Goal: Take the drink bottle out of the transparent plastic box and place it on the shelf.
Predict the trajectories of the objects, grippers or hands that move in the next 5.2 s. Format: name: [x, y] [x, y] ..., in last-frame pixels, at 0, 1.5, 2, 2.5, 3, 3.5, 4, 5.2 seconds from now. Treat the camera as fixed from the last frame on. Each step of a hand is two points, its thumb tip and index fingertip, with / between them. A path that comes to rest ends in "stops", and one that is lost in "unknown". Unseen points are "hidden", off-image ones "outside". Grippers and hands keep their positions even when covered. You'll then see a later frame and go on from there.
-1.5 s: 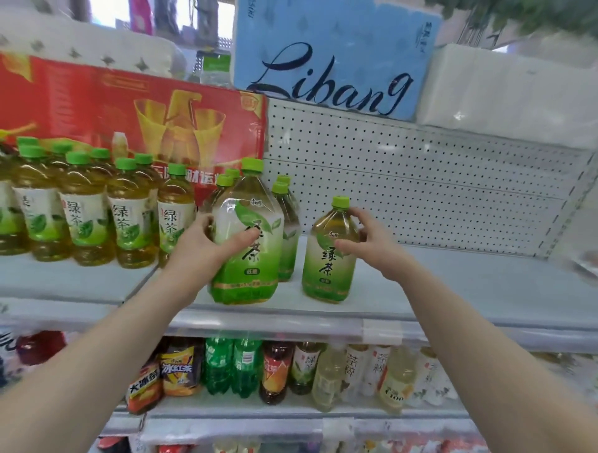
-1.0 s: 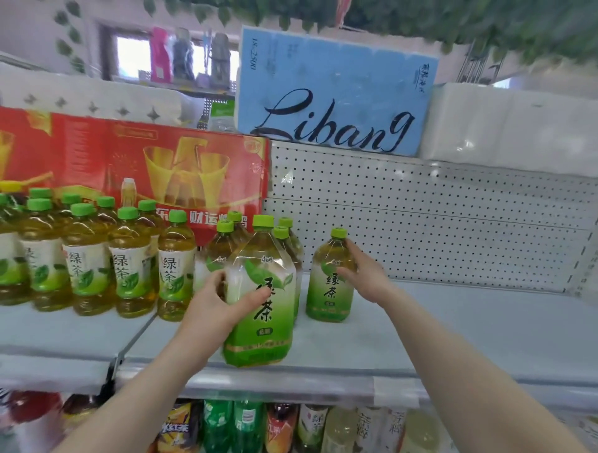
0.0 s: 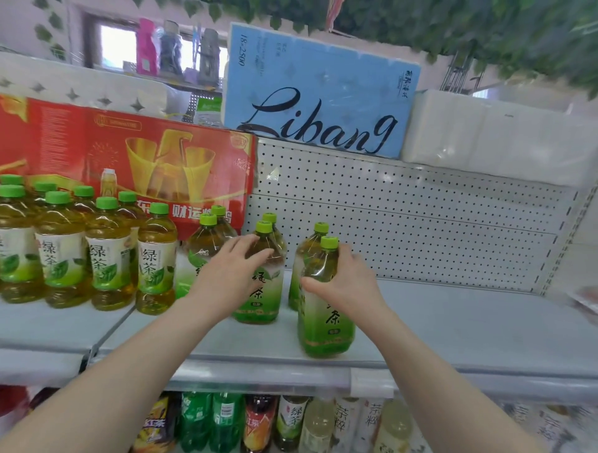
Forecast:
green tea bottle with green label: [326, 301] [315, 279] hidden hidden hidden hidden hidden [323, 276]
left hand: [265, 280]/[271, 242] [234, 307]/[245, 263] outside outside outside outside outside outside
right hand: [301, 279]/[331, 254] [293, 296]/[319, 257] outside outside outside outside outside outside

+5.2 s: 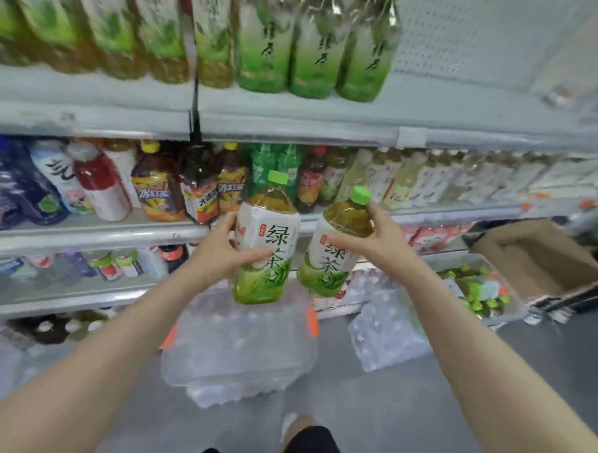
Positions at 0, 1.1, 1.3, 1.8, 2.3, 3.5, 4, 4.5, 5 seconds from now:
green tea bottle with white label: [266, 241] [427, 7] [418, 13] [424, 32] [465, 47] [423, 58] [421, 54] [421, 67] [421, 67]
green tea bottle with white label: [336, 245] [466, 43] [452, 39] [467, 3] [467, 3] [467, 3] [467, 3] [467, 3] hidden
left hand: [277, 254]/[257, 221] [430, 18]/outside [424, 22]/outside [426, 42]/[401, 10] [467, 66]/[451, 29] [367, 50]/[395, 6] [376, 52]/[397, 6] [461, 102]/[468, 64] [466, 257]/[468, 240]
right hand: [328, 239]/[342, 208] [436, 41]/[443, 14] [425, 39]/[430, 12] [438, 1]/outside [464, 7]/[458, 6] [414, 42]/[439, 20] [415, 38]/[440, 13] [490, 124]/[501, 90] [500, 280]/[501, 261]

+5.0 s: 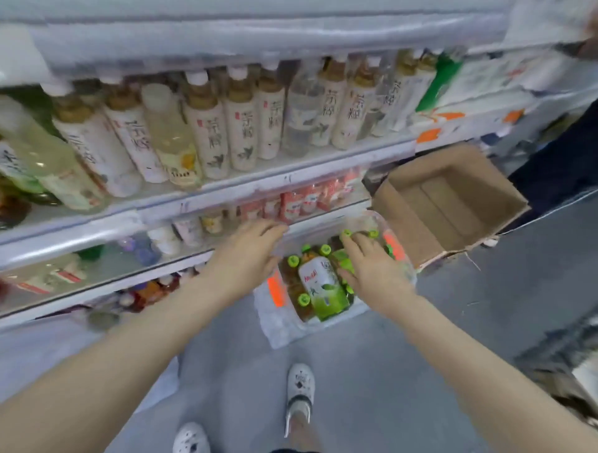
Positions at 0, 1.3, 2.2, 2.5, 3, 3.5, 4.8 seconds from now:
green tea bottle with white label: [320, 282] [326, 277] [242, 251] [115, 213] hidden hidden outside
green tea bottle with white label: [350, 257] [360, 257] [335, 229] [268, 181] outside outside hidden
left hand: [276, 261]/[281, 231] [339, 279]/[311, 271] [261, 256]/[217, 219] [129, 235]/[62, 155] unknown
right hand: [340, 279]/[348, 247] [361, 243]/[386, 261] [330, 226]/[351, 187] [259, 184]/[279, 101] unknown

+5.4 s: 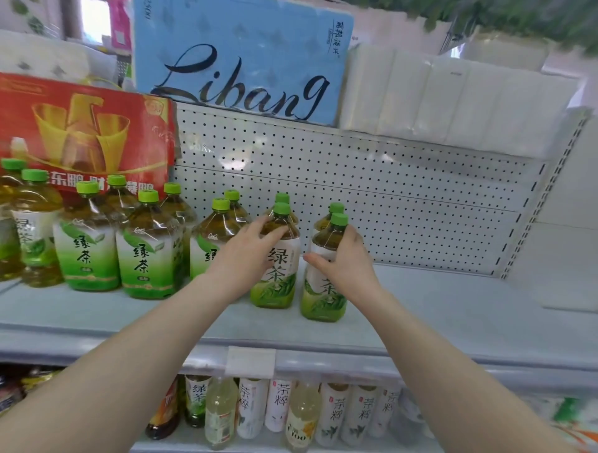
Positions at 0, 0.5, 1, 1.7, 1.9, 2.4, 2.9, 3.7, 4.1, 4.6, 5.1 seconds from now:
green tea bottle with green label: outside outside outside outside outside outside outside outside outside outside [438, 394]
green tea bottle with green label: outside outside outside outside outside outside outside outside outside outside [539, 384]
left hand: [272, 261]/[285, 220] [269, 257]/[285, 220] [280, 291]/[295, 263] outside outside outside outside outside outside outside [503, 430]/[408, 355]
right hand: [302, 253]/[339, 231] [302, 246]/[341, 224] [345, 295]/[352, 250] outside outside outside outside outside outside outside [525, 358]/[526, 304]

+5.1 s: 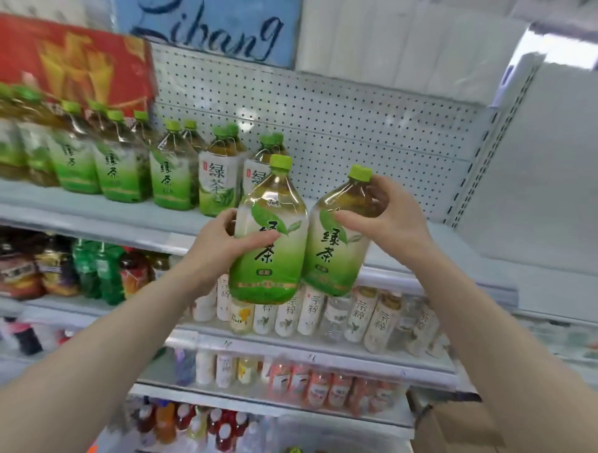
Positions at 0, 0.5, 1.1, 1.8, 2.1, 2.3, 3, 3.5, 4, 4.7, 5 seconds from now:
green tea bottle with green label: [269, 235] [237, 164] [240, 157] [282, 179] [296, 180] [291, 178] [286, 173] [327, 162] stops
green tea bottle with green label: [340, 234] [306, 196] [309, 189] [316, 161] stops
left hand: [282, 239]/[263, 217] [249, 176]/[238, 164] [256, 177]/[241, 165] [301, 203]/[288, 188] [279, 172]/[275, 144] [268, 180]/[274, 136] [264, 186]/[272, 145] [278, 193]/[280, 159] [301, 367]/[302, 342] outside outside
right hand: [335, 217]/[350, 184] [298, 177]/[313, 156] [309, 172]/[317, 159] [271, 169]/[291, 164] [291, 175]/[314, 164] [290, 176]/[312, 163] [292, 171]/[316, 163] [315, 191]/[329, 171] [372, 372]/[374, 351] outside outside/[344, 443]

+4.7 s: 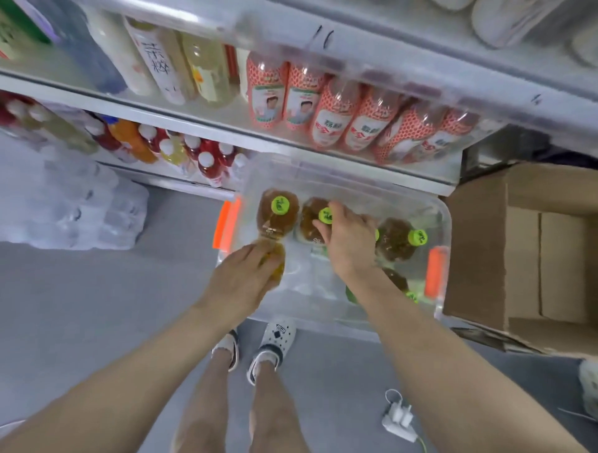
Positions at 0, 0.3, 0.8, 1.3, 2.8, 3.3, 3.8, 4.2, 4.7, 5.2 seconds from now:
green tea bottle with green label: [316, 221] [331, 233] [274, 235] [255, 211] hidden hidden hidden hidden hidden hidden
left hand: [267, 286]/[274, 261] [288, 252]/[287, 213] [296, 257]/[268, 194] [274, 218]/[250, 188] unknown
right hand: [316, 228]/[333, 217] [348, 224]/[360, 206] [369, 214]/[389, 198] [333, 232]/[382, 237] unknown

